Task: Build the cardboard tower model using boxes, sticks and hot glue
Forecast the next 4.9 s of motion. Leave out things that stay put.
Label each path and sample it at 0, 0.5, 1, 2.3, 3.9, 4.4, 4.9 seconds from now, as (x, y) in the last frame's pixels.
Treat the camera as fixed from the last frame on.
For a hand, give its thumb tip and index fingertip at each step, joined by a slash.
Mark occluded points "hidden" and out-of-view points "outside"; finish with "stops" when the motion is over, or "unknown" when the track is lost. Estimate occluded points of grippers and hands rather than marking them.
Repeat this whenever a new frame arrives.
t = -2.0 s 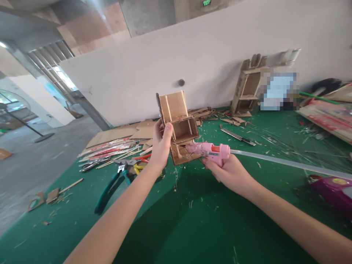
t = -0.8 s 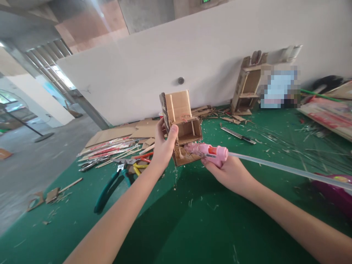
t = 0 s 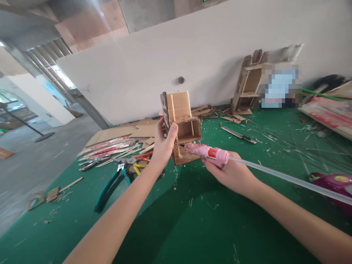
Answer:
pink hot glue gun: (211, 154) (208, 156) (206, 156) (204, 158) (235, 132) (234, 130) (233, 128)
left hand: (175, 124)/(173, 120) (184, 127)/(172, 116) (185, 128)/(171, 115) (186, 129)/(169, 116) (171, 132)/(160, 116) (174, 133)/(171, 126) (140, 122)/(145, 119)
right hand: (205, 161)/(208, 167) (204, 162)/(203, 165) (203, 163)/(207, 168) (204, 162)/(211, 169) (231, 137)/(227, 133) unknown

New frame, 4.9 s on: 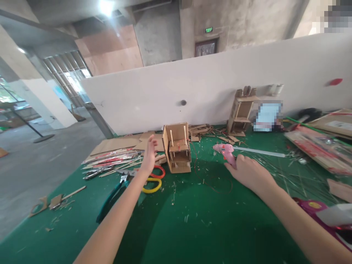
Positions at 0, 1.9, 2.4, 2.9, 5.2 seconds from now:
scissors with red and yellow handles: (147, 178) (133, 163) (142, 176) (144, 181) hidden
square cardboard piece with a hole: hidden (142, 179) (159, 194) (170, 196) (148, 165)
left hand: (148, 141)/(151, 137) (134, 175)/(138, 150) (131, 188)/(147, 163) (142, 181)/(152, 166) (142, 170)/(134, 158)
right hand: (227, 163)/(235, 166) (140, 200)/(144, 185) (167, 218)/(165, 187) (179, 214)/(173, 184) unknown

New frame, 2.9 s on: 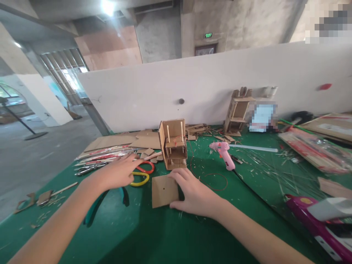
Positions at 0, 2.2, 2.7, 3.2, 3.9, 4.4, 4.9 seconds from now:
scissors with red and yellow handles: (137, 172) hidden hidden (173, 183) (210, 170) stops
square cardboard piece with a hole: (164, 190) (143, 158) (139, 153) (155, 141) (177, 125) stops
left hand: (136, 176)/(147, 161) (136, 162)/(128, 151) (143, 165)/(125, 145) unknown

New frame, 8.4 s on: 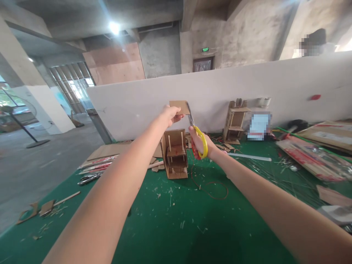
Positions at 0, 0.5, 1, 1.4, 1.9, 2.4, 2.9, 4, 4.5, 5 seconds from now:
scissors with red and yellow handles: (196, 131) (194, 131) (199, 132) (210, 152) (209, 170) (206, 174) (208, 174) (210, 168) stops
square cardboard piece with a hole: (179, 108) (181, 111) (177, 108) (178, 131) (179, 138) (181, 141) (182, 142) (188, 145) (183, 144) (186, 146)
left hand: (182, 109)/(181, 106) (182, 113)/(181, 111) (178, 109)/(175, 107) (177, 132)/(173, 130) (180, 138)/(177, 132) (183, 144)/(179, 136) (185, 145)/(180, 136) (190, 148)/(185, 139) (185, 146)/(180, 138) (188, 149)/(183, 139)
right hand: (190, 128)/(191, 144) (188, 126)/(188, 144) (195, 125)/(192, 144) (208, 151)/(200, 164) (207, 178)/(197, 176) (204, 181)/(196, 182) (204, 179)/(203, 187) (203, 172)/(210, 183) (204, 178)/(201, 181) (203, 173)/(210, 182)

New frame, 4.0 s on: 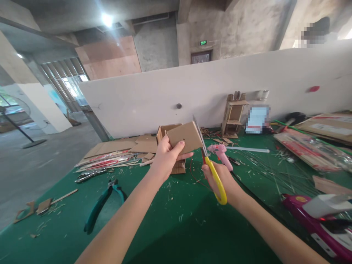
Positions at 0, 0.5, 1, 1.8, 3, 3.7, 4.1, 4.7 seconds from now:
cardboard tower model with stick posts: (177, 161) (177, 161) (177, 161) (177, 161) (169, 149) (170, 149) (171, 149) (176, 152)
scissors with red and yellow handles: (207, 161) (206, 163) (207, 162) (168, 192) (158, 193) stops
square cardboard piece with a hole: (184, 138) (179, 138) (182, 139) (156, 120) (168, 128) (169, 130) (172, 130) (174, 130)
left hand: (187, 141)/(182, 133) (181, 139)/(176, 131) (185, 142)/(179, 133) (158, 122)/(144, 102) (161, 141)/(159, 122) (162, 137)/(165, 127) (163, 135)/(166, 124) (166, 135)/(167, 127)
right hand: (201, 165)/(207, 176) (202, 171)/(199, 175) (200, 167)/(208, 175) (176, 201)/(182, 196) (170, 131)/(170, 124) (175, 137)/(176, 126) (177, 139)/(179, 129) (180, 137)/(182, 129)

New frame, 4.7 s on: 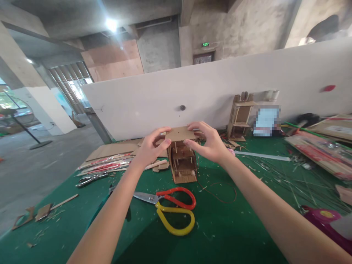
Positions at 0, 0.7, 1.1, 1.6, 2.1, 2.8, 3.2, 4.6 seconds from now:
left hand: (171, 139)/(172, 131) (174, 137)/(174, 133) (173, 140)/(174, 132) (162, 135)/(172, 132) (181, 141)/(174, 129) (183, 142)/(176, 134) (182, 141)/(179, 132) (173, 144)/(177, 132)
right hand: (186, 141)/(188, 133) (188, 142)/(188, 132) (187, 144)/(188, 132) (193, 138)/(186, 132) (194, 135)/(186, 132) (188, 145)/(188, 140) (187, 144)/(188, 134) (184, 149)/(182, 134)

